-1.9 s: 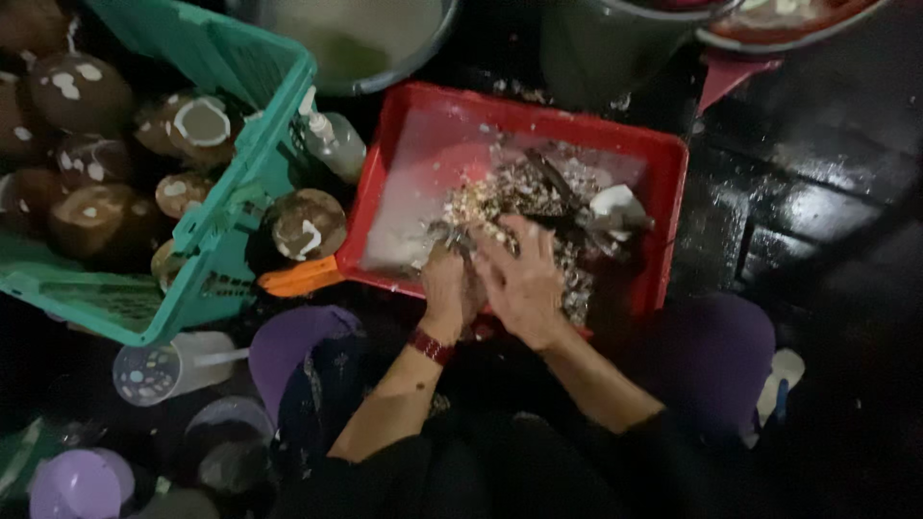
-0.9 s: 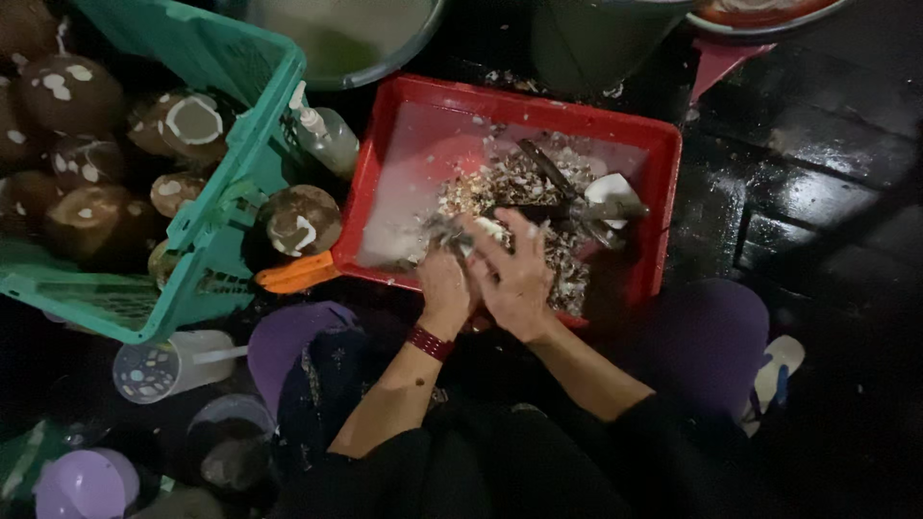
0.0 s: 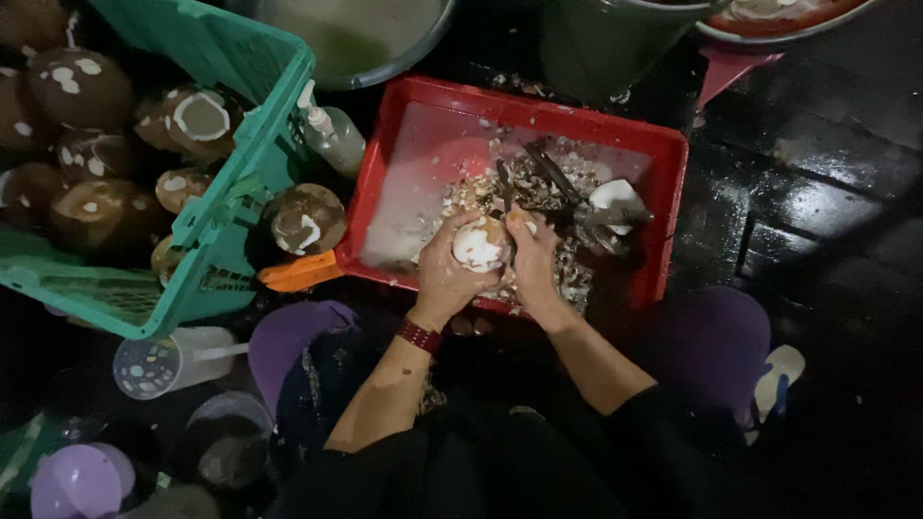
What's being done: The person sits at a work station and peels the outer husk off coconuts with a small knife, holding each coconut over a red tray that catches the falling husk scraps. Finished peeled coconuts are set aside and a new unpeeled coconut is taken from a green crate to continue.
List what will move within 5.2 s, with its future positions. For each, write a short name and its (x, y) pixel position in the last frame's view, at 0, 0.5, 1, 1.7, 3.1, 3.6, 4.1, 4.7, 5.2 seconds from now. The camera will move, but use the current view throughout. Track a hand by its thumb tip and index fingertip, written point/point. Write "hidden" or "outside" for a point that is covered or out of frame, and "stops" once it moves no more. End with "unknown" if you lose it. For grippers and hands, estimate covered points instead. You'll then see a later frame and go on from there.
slim metal peeling knife: (506, 205) (500, 229) (487, 206) (500, 203) (493, 228) (460, 234) (515, 205) (502, 212) (458, 256)
left hand: (505, 268)/(477, 220) (483, 241)/(485, 213) (509, 275)/(488, 224) (501, 254)/(462, 205) (493, 262)/(467, 213) (485, 263)/(470, 249) (497, 275)/(482, 230) (493, 278)/(471, 211) (500, 256)/(487, 220)
right hand: (512, 224)/(507, 218) (497, 239)/(494, 217) (499, 228)/(499, 211) (510, 226)/(497, 221) (494, 236)/(507, 214) (482, 240)/(478, 217) (510, 217)/(506, 186) (506, 243)/(501, 227) (478, 257)/(469, 233)

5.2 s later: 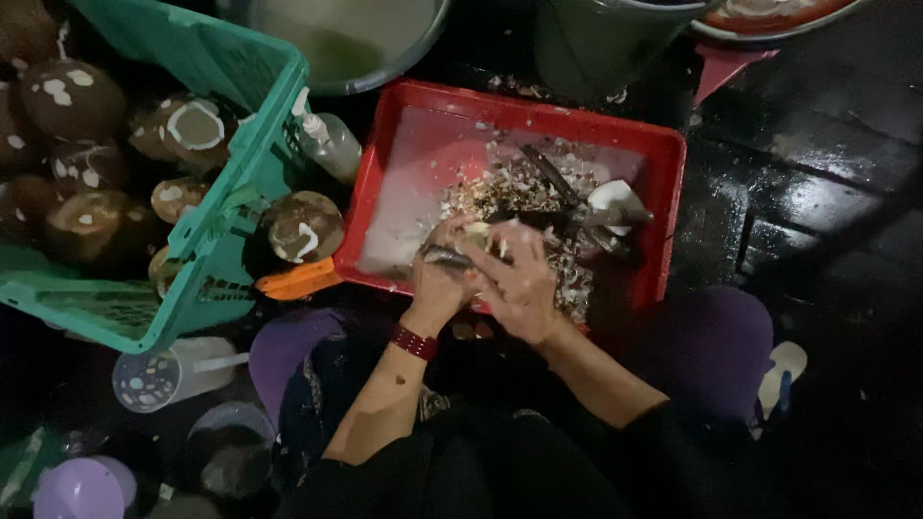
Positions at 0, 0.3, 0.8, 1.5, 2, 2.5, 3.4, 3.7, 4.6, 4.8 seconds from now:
slim metal peeling knife: (456, 259) (450, 264) (493, 205) (459, 238) (466, 240) (466, 221) (507, 224) (466, 232) (472, 225) (489, 217)
left hand: (499, 259)/(484, 223) (490, 245)/(475, 207) (494, 264)/(467, 220) (500, 274)/(467, 237) (492, 265)/(466, 235) (494, 266)/(463, 232) (497, 269)/(461, 229) (494, 268)/(472, 234) (486, 260)/(457, 232) (485, 259)/(462, 228)
right hand: (477, 260)/(466, 237) (475, 265)/(462, 238) (499, 225)/(498, 200) (487, 244)/(483, 222) (483, 247)/(477, 225) (480, 249)/(478, 225) (503, 231)/(505, 218) (476, 250)/(480, 231) (483, 245)/(480, 219) (491, 235)/(493, 208)

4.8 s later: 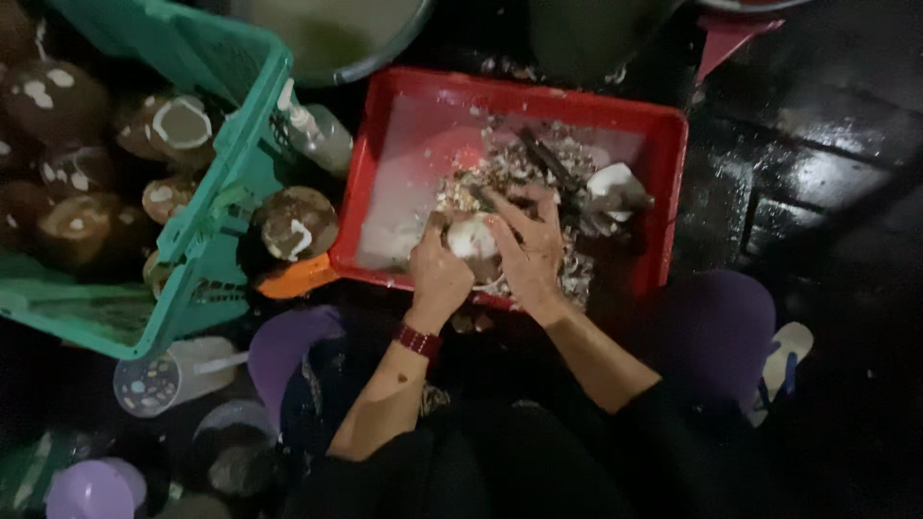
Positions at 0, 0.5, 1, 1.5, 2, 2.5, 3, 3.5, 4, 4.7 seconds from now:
partly peeled coconut: (472, 241) (471, 239) (468, 235) (454, 225) (455, 232) (473, 235) (473, 235) (467, 231) (480, 240) (459, 225)
slim metal peeling knife: (487, 203) (503, 187) (523, 196) (541, 266) (527, 252) (504, 204) (502, 201) (443, 235) (474, 180) (453, 232)
left hand: (485, 247)/(460, 215) (480, 249)/(460, 215) (494, 267)/(454, 202) (467, 252)/(430, 193) (457, 263)/(442, 201) (498, 262)/(462, 205) (502, 257)/(461, 208) (456, 224)/(472, 218) (503, 270)/(499, 238) (501, 254)/(493, 234)
right hand: (490, 222)/(491, 195) (512, 207)/(499, 214) (524, 201)/(528, 189) (548, 231)/(539, 228) (536, 251)/(536, 217) (504, 230)/(492, 210) (501, 217)/(498, 199) (478, 246)/(473, 219) (482, 207)/(473, 203) (483, 250)/(479, 225)

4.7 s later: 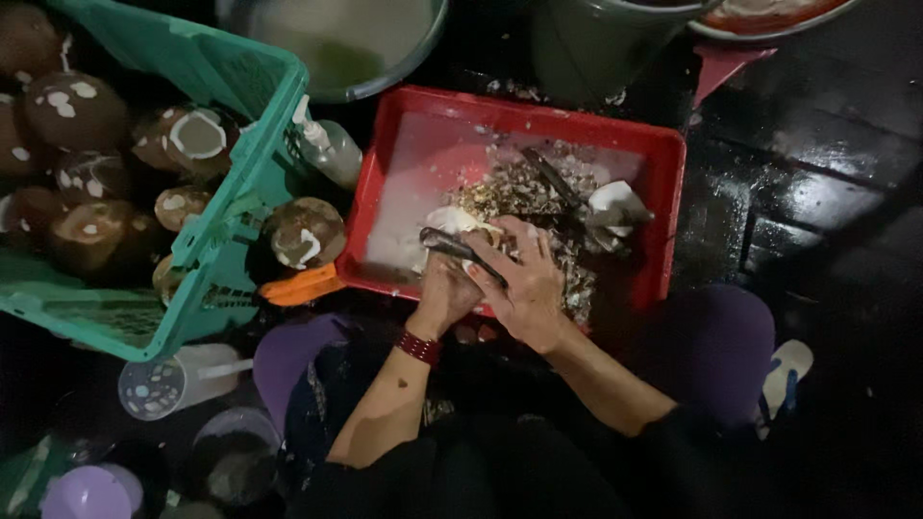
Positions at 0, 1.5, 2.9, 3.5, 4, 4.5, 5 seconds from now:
partly peeled coconut: (461, 241) (468, 255) (474, 244) (453, 262) (465, 247) stops
slim metal peeling knife: (456, 248) (492, 201) (497, 230) (540, 248) (558, 273) (558, 273) hidden
broad-bladed knife with dark handle: (593, 218) (593, 218) (593, 218) (593, 218) (593, 218) (559, 226) (514, 224)
left hand: (502, 270)/(495, 250) (493, 283)/(487, 263) (462, 240)/(471, 230) (407, 228)/(446, 224) (490, 274)/(463, 226) (488, 277)/(460, 229) (494, 275)/(465, 223)
right hand: (485, 266)/(482, 241) (491, 242)/(491, 229) (489, 239)/(488, 216) (511, 248)/(519, 247) (509, 233)/(489, 229) (565, 223)/(552, 198) (518, 257)/(518, 217)

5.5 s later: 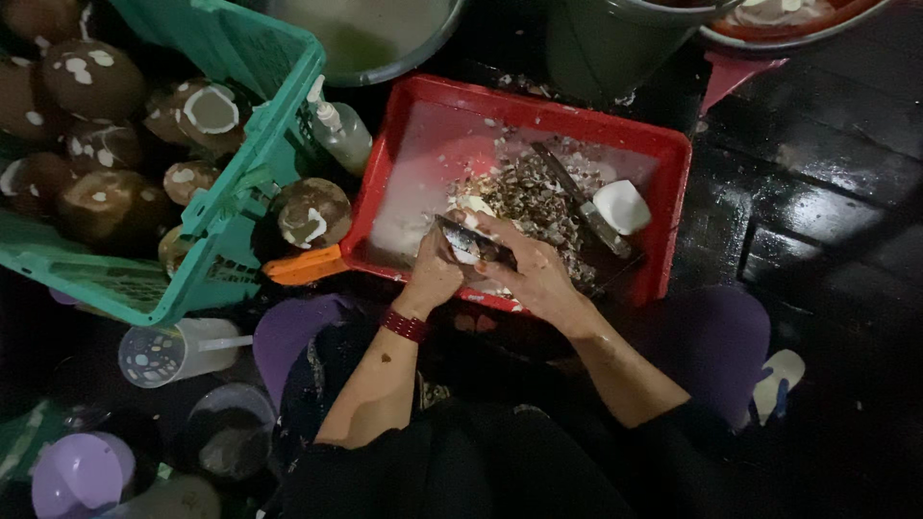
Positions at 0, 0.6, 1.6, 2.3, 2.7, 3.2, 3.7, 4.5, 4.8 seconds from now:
broad-bladed knife with dark handle: (476, 241) (486, 228) (480, 258) (479, 251) (481, 234) (505, 197) (521, 208) (476, 249) (479, 254)
left hand: (492, 261)/(475, 221) (494, 268)/(478, 221) (460, 227)/(463, 211) (440, 221)/(460, 209) (444, 217)/(460, 212) (425, 209)/(453, 200) (507, 274)/(470, 197) (496, 265)/(469, 211) (504, 269)/(469, 209)
right hand: (483, 269)/(482, 215) (498, 254)/(496, 208) (495, 277)/(491, 205) (486, 279)/(484, 229) (485, 260)/(487, 232) (519, 225)/(500, 235) (511, 239)/(495, 217) (490, 269)/(500, 213) (487, 262)/(503, 216)

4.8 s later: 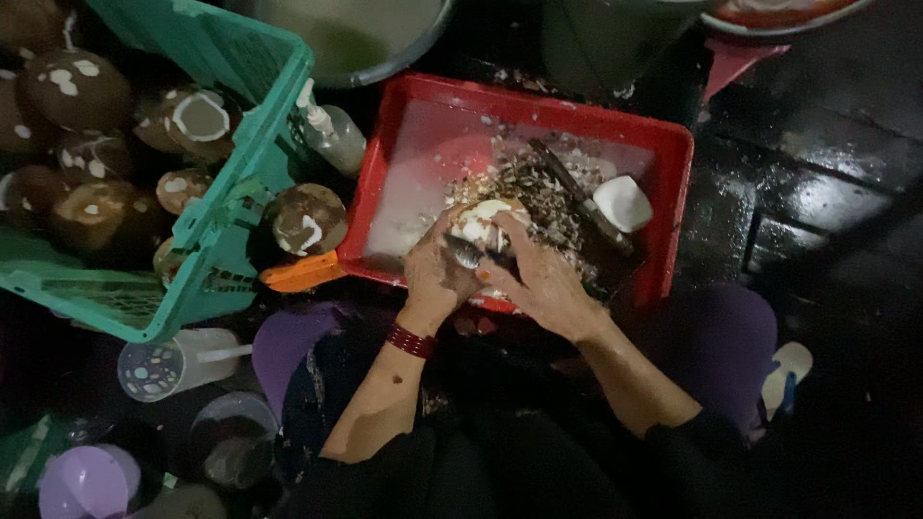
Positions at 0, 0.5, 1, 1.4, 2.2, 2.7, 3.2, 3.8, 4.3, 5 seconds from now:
partly peeled coconut: (483, 234) (485, 235) (489, 240) (485, 241) (472, 235) (472, 238) (476, 237) (480, 244) (478, 251) (472, 234)
broad-bladed knife with dark handle: (477, 255) (480, 242) (486, 228) (484, 241) (511, 244) (475, 249) (479, 244) (505, 211) (490, 224) (505, 201)
left hand: (504, 268)/(466, 208) (496, 270)/(471, 197) (500, 274)/(462, 207) (502, 284)/(477, 204) (494, 262)/(458, 212) (489, 261)/(476, 223) (485, 278)/(483, 234) (499, 260)/(483, 236) (503, 282)/(488, 245) (490, 265)/(461, 216)
right hand: (487, 262)/(501, 215) (487, 259)/(500, 220) (493, 247)/(503, 221) (495, 256)/(499, 226) (519, 242)/(520, 242) (484, 271)/(485, 206) (487, 268)/(493, 214) (503, 231)/(507, 206) (494, 248)/(496, 212) (511, 231)/(504, 222)

